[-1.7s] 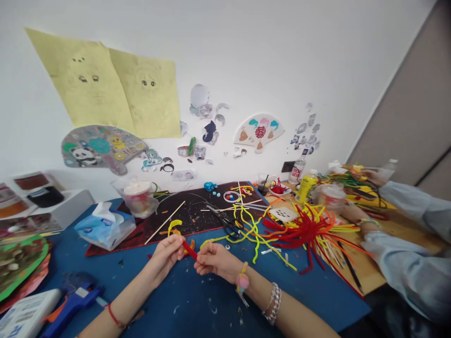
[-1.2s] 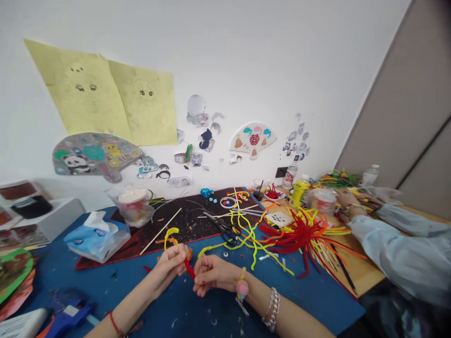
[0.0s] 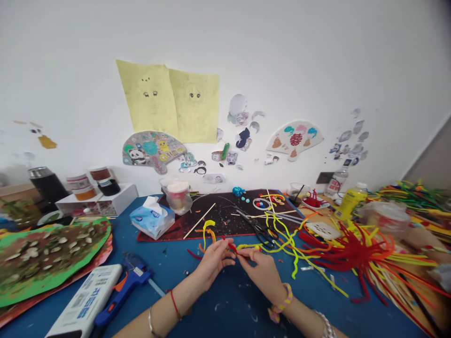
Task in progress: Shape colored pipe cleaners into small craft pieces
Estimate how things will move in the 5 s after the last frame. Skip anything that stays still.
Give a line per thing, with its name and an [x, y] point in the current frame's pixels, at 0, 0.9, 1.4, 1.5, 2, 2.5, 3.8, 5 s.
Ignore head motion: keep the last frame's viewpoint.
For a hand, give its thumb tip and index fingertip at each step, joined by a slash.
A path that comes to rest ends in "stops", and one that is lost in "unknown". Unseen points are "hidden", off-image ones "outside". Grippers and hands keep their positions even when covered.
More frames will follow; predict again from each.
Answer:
small folded red pipe cleaner piece: [231, 247] [228, 246] [227, 252] [227, 254] [231, 249] [229, 251] [228, 258] [234, 262]
left hand: [229, 240]/[234, 242] [227, 243]/[233, 242] [231, 250]/[233, 256] [232, 254]/[233, 259] [229, 251]/[233, 248] [231, 248]/[232, 251] [228, 244]/[225, 251] [231, 249]/[229, 255]
right hand: [241, 257]/[236, 255] [241, 266]/[230, 258] [237, 275]/[226, 271] [236, 272]/[228, 270] [245, 261]/[240, 257] [240, 274]/[231, 268] [238, 279]/[230, 274] [238, 267]/[233, 274]

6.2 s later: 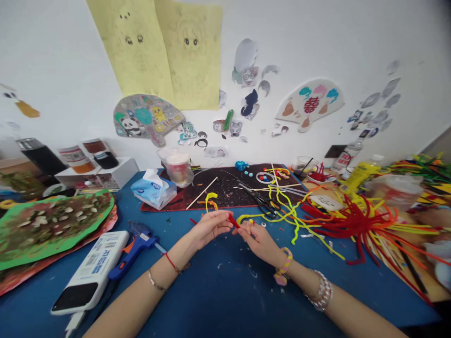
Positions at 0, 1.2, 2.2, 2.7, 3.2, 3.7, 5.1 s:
small folded red pipe cleaner piece: [233, 222] [233, 225] [234, 229] [236, 232] [236, 235] [240, 224] [241, 225]
left hand: [229, 216]/[233, 215] [232, 216]/[234, 221] [235, 219]/[235, 221] [240, 225]/[232, 225] [240, 227]/[229, 227] [241, 229]/[241, 224] [239, 231]/[236, 237]
right hand: [241, 230]/[241, 241] [240, 232]/[243, 242] [243, 233]/[238, 231] [243, 233]/[242, 231] [240, 233]/[240, 231] [246, 223]/[244, 222] [247, 223]/[246, 224]

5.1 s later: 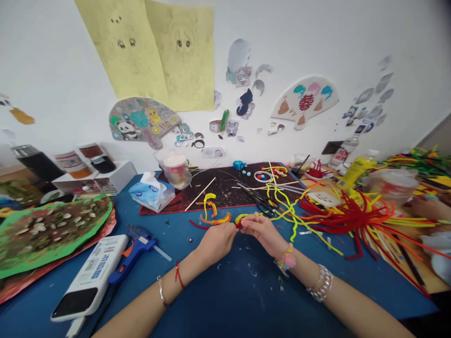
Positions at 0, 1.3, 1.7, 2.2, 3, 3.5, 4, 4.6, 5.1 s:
small folded red pipe cleaner piece: [239, 225] [240, 224] [241, 224] [239, 224] [236, 223] [229, 216] [221, 196] [222, 185] [217, 181]
black-handled scissors: [258, 200] [258, 200] [258, 200] [258, 200] [258, 200] [259, 198] [246, 194] [229, 215] [224, 215]
left hand: [237, 232]/[234, 237] [241, 228]/[241, 229] [240, 226]/[241, 228] [243, 227]/[242, 232] [237, 222]/[236, 233] [229, 213]/[229, 221] [222, 196]/[222, 202] [224, 186]/[223, 192] [217, 182]/[218, 188]
right hand: [245, 223]/[244, 223] [244, 224]/[240, 221] [244, 224]/[244, 225] [244, 226]/[242, 226] [256, 211]/[253, 207] [266, 205]/[270, 206] [257, 216]/[247, 214] [248, 239]/[243, 237] [242, 231]/[239, 239]

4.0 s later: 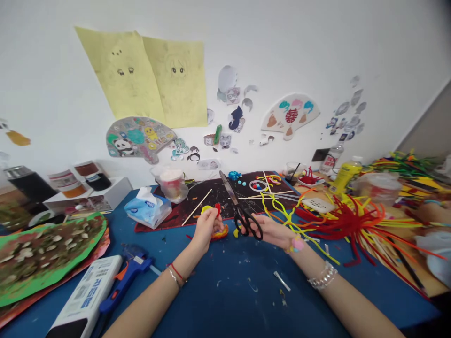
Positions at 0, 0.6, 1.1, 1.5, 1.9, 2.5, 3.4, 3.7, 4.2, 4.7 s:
small folded red pipe cleaner piece: [218, 208] [218, 198] [212, 194] stops
black-handled scissors: [238, 208] [234, 229] [231, 228] [229, 227] [231, 226] [231, 229] stops
left hand: [219, 209]/[219, 214] [220, 199]/[220, 204] [213, 196]/[214, 201] stops
right hand: [254, 228]/[244, 225] [246, 252]/[242, 250] [240, 244]/[237, 253] [240, 245]/[237, 253] [241, 243]/[238, 254] [241, 244]/[238, 256] [243, 247]/[239, 255] [244, 251]/[239, 257] stops

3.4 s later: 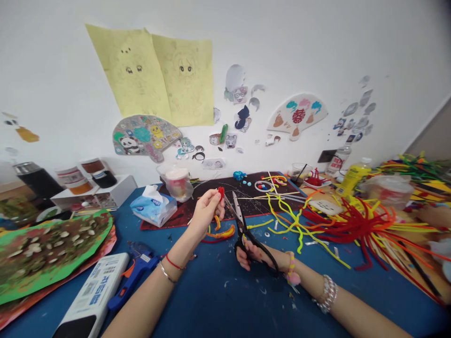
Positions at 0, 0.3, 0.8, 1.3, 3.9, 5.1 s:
small folded red pipe cleaner piece: [221, 192] [220, 192] [221, 191] [222, 192] [233, 205] [235, 213]
black-handled scissors: [242, 231] [242, 231] [244, 230] [244, 230] [251, 228] [251, 227]
left hand: [221, 194]/[221, 200] [221, 194]/[221, 199] [220, 194]/[222, 199] [222, 195]/[222, 200] [232, 208]/[227, 216] [232, 213]/[228, 222]
right hand: [253, 247]/[248, 255] [254, 251]/[249, 257] [256, 251]/[249, 258] [258, 252]/[250, 259] [265, 252]/[256, 259] [265, 253]/[259, 263]

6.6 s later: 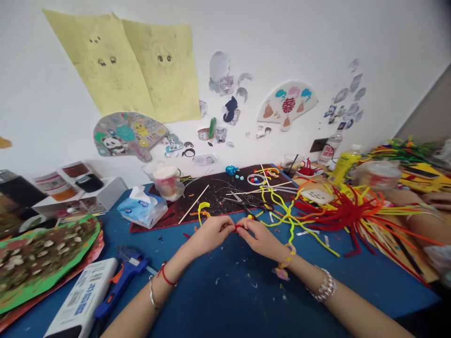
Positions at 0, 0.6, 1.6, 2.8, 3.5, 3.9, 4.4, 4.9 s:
small folded red pipe cleaner piece: [237, 226] [236, 220] hidden [221, 219] [231, 215] [233, 217] [235, 225] [235, 225]
short red pipe cleaner strip: [187, 235] [187, 235] [220, 237] [217, 250] [243, 225] [241, 221] [239, 227] [237, 225]
left hand: [235, 227]/[236, 233] [238, 223]/[242, 218] [222, 238]/[220, 243] [224, 221]/[222, 225] [234, 216]/[232, 220] [237, 219]/[234, 220] [237, 226]/[232, 226] [238, 229]/[234, 230]
right hand: [239, 229]/[245, 238] [242, 223]/[243, 232] [238, 243]/[233, 246] [230, 244]/[230, 251] [248, 223]/[238, 219] [247, 225]/[245, 228] [244, 233]/[250, 243] [240, 227]/[238, 233]

